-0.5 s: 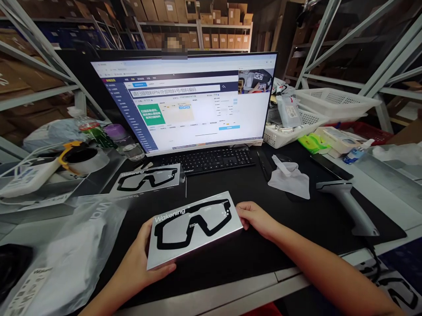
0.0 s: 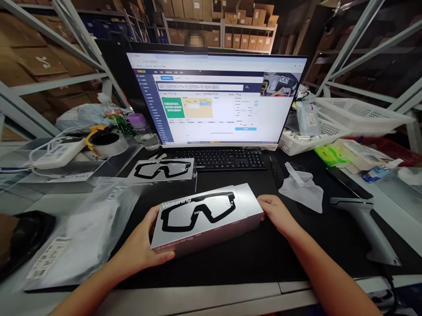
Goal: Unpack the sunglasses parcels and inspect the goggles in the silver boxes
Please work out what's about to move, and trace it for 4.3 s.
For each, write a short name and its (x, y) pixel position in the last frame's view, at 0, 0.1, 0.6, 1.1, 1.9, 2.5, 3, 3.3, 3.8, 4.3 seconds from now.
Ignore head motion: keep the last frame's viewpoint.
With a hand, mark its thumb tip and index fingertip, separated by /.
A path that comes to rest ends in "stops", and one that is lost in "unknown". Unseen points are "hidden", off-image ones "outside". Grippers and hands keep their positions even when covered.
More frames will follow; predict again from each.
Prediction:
silver box sleeve with goggles print: (196, 219) (198, 217) (190, 221) (180, 230) (149, 244) (82, 231) (111, 208) (123, 206) stops
plain silver inner box tray: (248, 206) (249, 204) (249, 205) (242, 210) (232, 217) (233, 211) (233, 207) (227, 201) (214, 255) (224, 264)
left hand: (175, 247)/(169, 206) (174, 245)/(169, 205) (162, 248)/(157, 208) (147, 263)/(140, 220) (88, 297)/(84, 237) (36, 289)/outside (93, 230)/(31, 148) (105, 215)/(92, 158) (184, 280)/(182, 220) (186, 301)/(186, 315)
right hand: (253, 201)/(261, 213) (255, 200)/(262, 211) (259, 202)/(267, 211) (257, 200)/(264, 210) (251, 212)/(253, 217) unknown

